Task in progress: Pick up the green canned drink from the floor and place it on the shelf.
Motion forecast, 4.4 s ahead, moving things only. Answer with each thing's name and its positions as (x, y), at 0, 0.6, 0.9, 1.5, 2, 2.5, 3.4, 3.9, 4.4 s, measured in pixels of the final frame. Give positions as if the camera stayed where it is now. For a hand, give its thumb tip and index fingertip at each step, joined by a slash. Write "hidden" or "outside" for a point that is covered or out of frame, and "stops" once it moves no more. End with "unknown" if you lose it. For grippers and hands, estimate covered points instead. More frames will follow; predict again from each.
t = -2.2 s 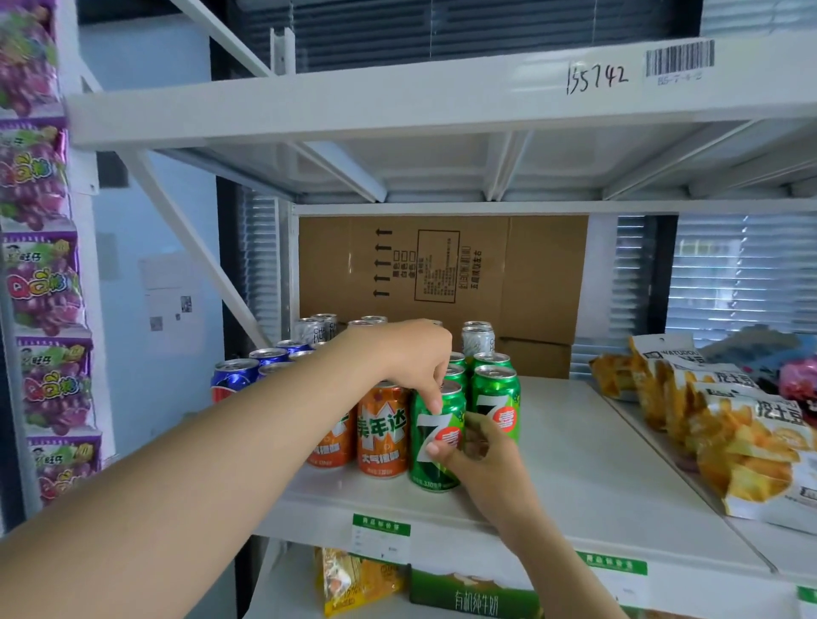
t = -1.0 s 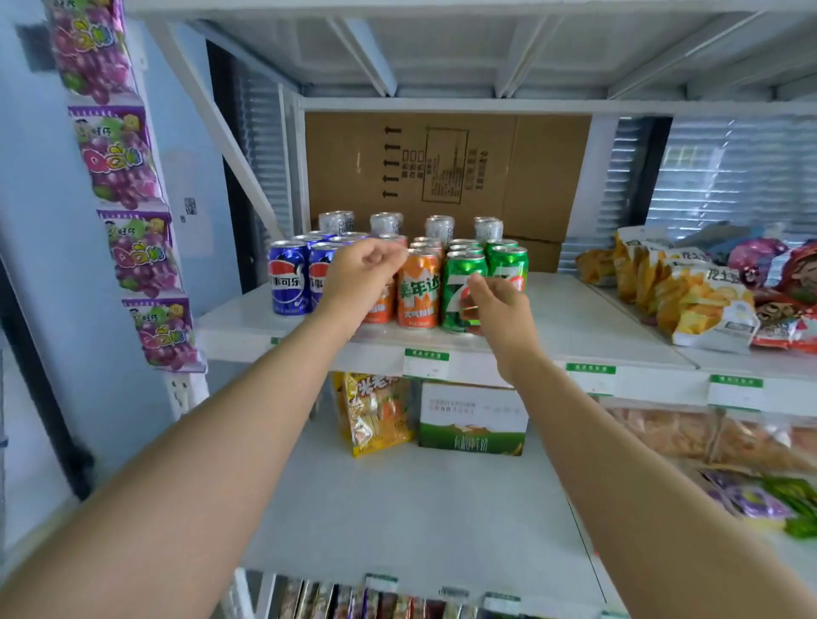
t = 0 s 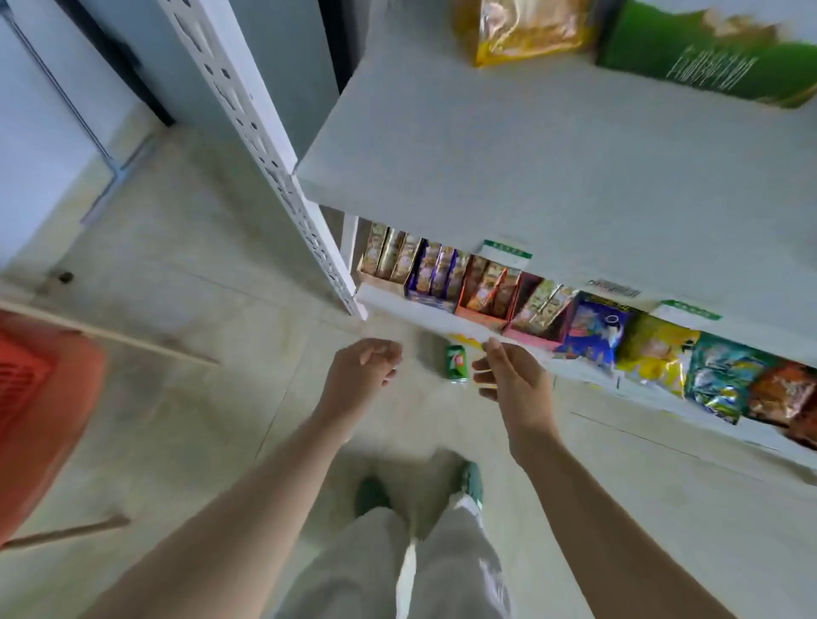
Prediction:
green 7-Up can: (456, 362) (456, 362) (454, 365) (419, 372) (366, 339) (236, 134) hidden hidden hidden
left hand: (394, 354)/(405, 352) (419, 382)/(421, 386) (429, 374)/(429, 378) (415, 350)/(417, 360) (370, 320)/(373, 315) (234, 52)/(240, 47) unknown
right hand: (493, 340)/(478, 354) (453, 371)/(451, 376) (449, 359)/(464, 360) (407, 374)/(411, 370) (348, 344)/(358, 332) (170, 165)/(210, 135) unknown

